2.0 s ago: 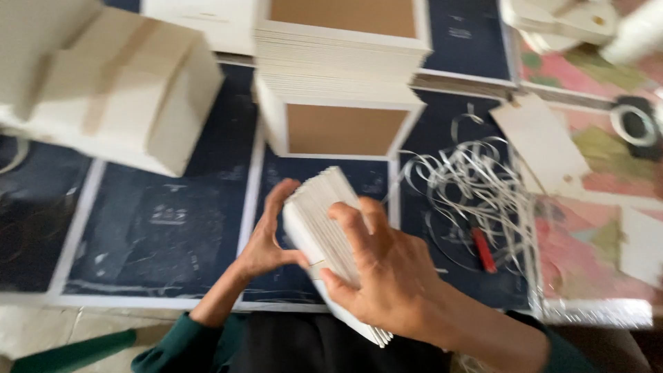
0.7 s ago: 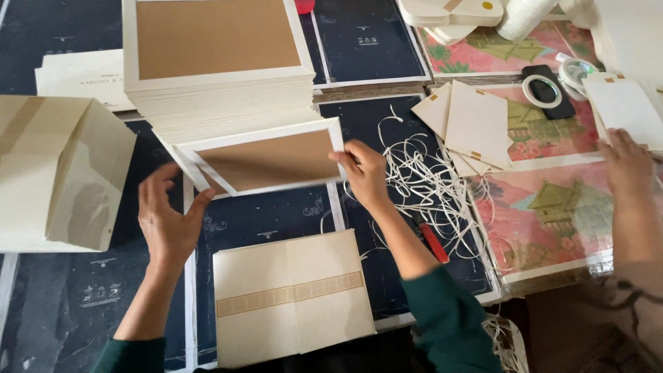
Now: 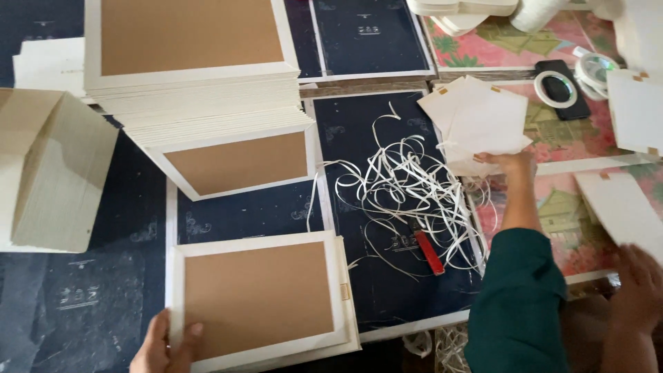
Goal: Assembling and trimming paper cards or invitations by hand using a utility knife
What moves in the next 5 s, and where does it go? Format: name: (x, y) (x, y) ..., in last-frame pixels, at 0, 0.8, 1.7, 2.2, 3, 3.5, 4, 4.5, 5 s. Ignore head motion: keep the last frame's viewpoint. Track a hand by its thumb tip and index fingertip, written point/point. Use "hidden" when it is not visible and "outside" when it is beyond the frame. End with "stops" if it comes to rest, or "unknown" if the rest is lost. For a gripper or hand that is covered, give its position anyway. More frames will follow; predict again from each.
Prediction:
brown board with white border: (257, 298) (247, 334) stops
folded cream card with gold band: (487, 122) (235, 166) (90, 319) (208, 348) (116, 290) (6, 313) outside (128, 295) (296, 233)
folded cream card with gold band: (443, 112) (373, 196) (164, 295) (72, 345) stops
folded cream card with gold band: (461, 164) hidden outside outside stops
red utility knife: (427, 249) (427, 249) (333, 303) outside hidden hidden hidden (417, 175) (387, 361)
left hand: (197, 325)/(183, 316) (189, 276)/(144, 249) (51, 338)/outside outside/(118, 358) outside outside outside (31, 372)/(34, 353) outside
right hand: (505, 127)/(511, 147) (376, 253)/(376, 242) (474, 201)/(472, 192) (220, 369)/(201, 320) (281, 330)/(249, 311) unknown

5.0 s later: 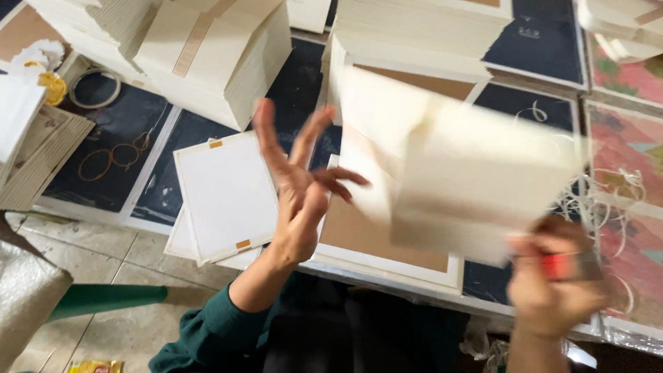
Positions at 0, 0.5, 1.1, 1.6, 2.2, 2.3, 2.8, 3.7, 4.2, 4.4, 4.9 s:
brown board with white border: (425, 83) (425, 83) (425, 83) (425, 83) (425, 83) (425, 83) (425, 83) (413, 101) (431, 101) (455, 93) (392, 224)
folded cream card with gold band: (445, 166) (415, 207) (390, 214) (392, 215) (391, 215) (392, 215) (389, 217) (389, 213) (389, 213) (389, 213) hidden
folded cream card with gold band: (228, 195) (228, 195) (228, 195) (228, 195) (228, 195) (228, 195) (228, 195) (227, 192) (175, 179) (214, 182) (359, 196)
red utility knife: (565, 266) (532, 261) (496, 253) (483, 254) (488, 252) (487, 253) (480, 258) (474, 130) (490, 118) (530, 133) (503, 155)
left hand: (328, 189)/(263, 106) (339, 219)/(340, 189) (327, 229)/(332, 197) (326, 233)/(332, 200) (328, 228)/(335, 200) (327, 228)/(335, 199) (328, 235)/(345, 199) (226, 201)/(162, 161) (121, 193)/(128, 198) unknown
right hand: (520, 232)/(526, 236) (502, 248)/(505, 256) (470, 248)/(476, 251) (458, 247)/(464, 253) (463, 248)/(468, 252) (464, 248)/(469, 252) (461, 250)/(468, 256) (452, 128)/(469, 133) (477, 121)/(490, 113) (508, 126)/(528, 117) (492, 233)/(498, 209)

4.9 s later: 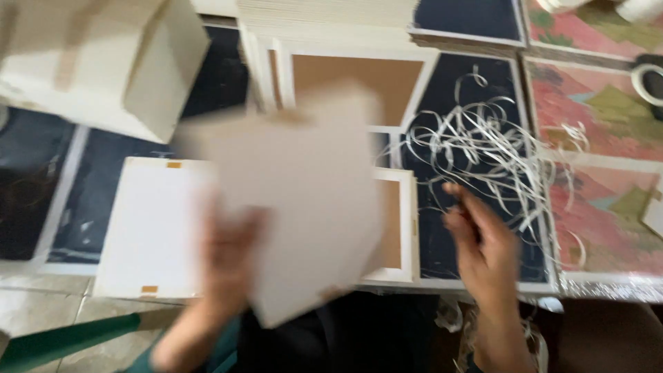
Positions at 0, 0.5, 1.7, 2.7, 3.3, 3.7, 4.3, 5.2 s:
folded cream card with gold band: (295, 202) (357, 249) (207, 131) (439, 158) (380, 214) (366, 214) (347, 219) (367, 214)
red utility knife: (441, 134) (400, 179) hidden (531, 217) (485, 249) (466, 241) (447, 241) (455, 242)
left hand: (245, 253)/(205, 203) (336, 224)/(318, 176) (160, 150)/(157, 123) (259, 210)/(264, 158) (280, 242)/(283, 225) (283, 249)/(283, 222) (277, 251)/(279, 225) (283, 247)/(281, 224)
right hand: (438, 219)/(443, 192) (395, 197)/(395, 162) (560, 168)/(543, 167) (500, 200)/(512, 212) (457, 235)/(465, 249) (440, 238)/(447, 248) (422, 243)/(430, 247) (430, 240)/(441, 250)

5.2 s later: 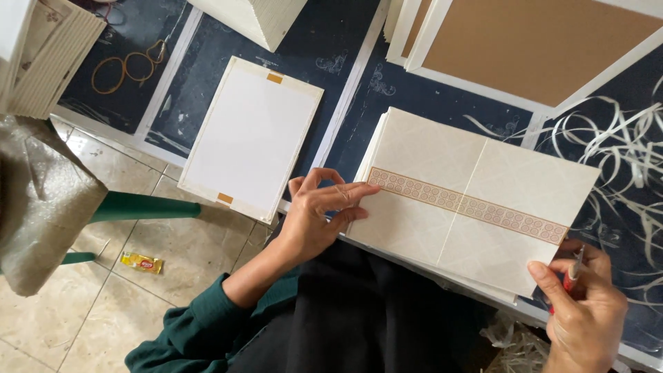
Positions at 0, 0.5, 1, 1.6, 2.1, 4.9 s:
brown board with white border: (528, 47) (528, 47) (530, 42) (480, 200) (470, 201) (470, 201)
folded cream card with gold band: (251, 138) (251, 138) (252, 146) (171, 65) (520, 262) hidden
red utility knife: (570, 280) (565, 283) (622, 92) (640, 247) (625, 208) hidden
left hand: (366, 212)/(374, 188) (367, 226)/(401, 161) (249, 169)/(193, 120) (185, 144)/(112, 93) (437, 279)/(458, 219) unknown
right hand: (534, 264)/(544, 280) (530, 265)/(548, 280) (587, 80)/(618, 91) (592, 231)/(610, 233) (616, 238)/(644, 182) unknown

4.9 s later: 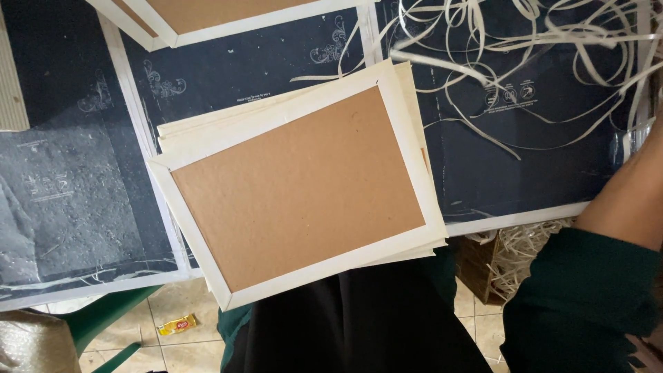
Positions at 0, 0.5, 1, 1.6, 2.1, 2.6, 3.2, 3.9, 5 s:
folded cream card with gold band: hidden hidden outside (176, 251) outside (491, 58) (336, 183) (313, 192) (309, 188)
red utility knife: hidden hidden hidden (409, 297) outside outside (531, 180) (478, 195) (459, 204)

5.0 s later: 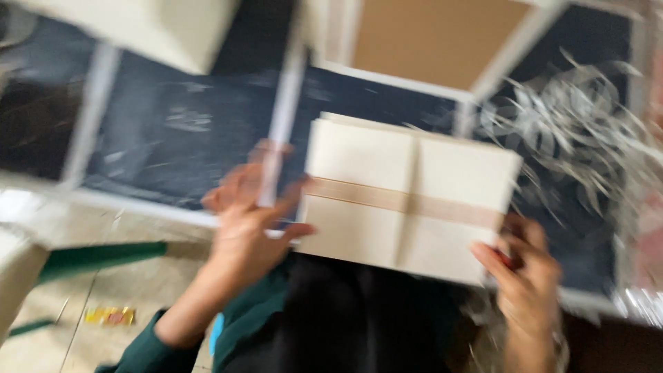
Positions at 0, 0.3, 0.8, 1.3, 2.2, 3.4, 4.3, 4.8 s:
stack of cream invitation cards: (404, 202) (404, 202) (404, 202) (396, 202) (394, 184) (349, 186) outside outside
folded cream card with gold band: (409, 202) (405, 201) (398, 204) (396, 207) (385, 225) (350, 206) outside outside
red utility knife: (508, 257) (514, 246) (497, 237) (562, 231) stops
left hand: (307, 237)/(310, 189) (319, 233)/(335, 173) (371, 297)/(410, 222) (342, 174)/(329, 141) (320, 216)/(307, 86) (257, 211)/(266, 173) outside outside
right hand: (478, 248)/(485, 252) (483, 244)/(491, 254) (473, 240)/(489, 209) (492, 246)/(458, 222) (444, 264)/(500, 171) (490, 231)/(423, 201) (481, 156)/(477, 160) (495, 144)/(493, 147)

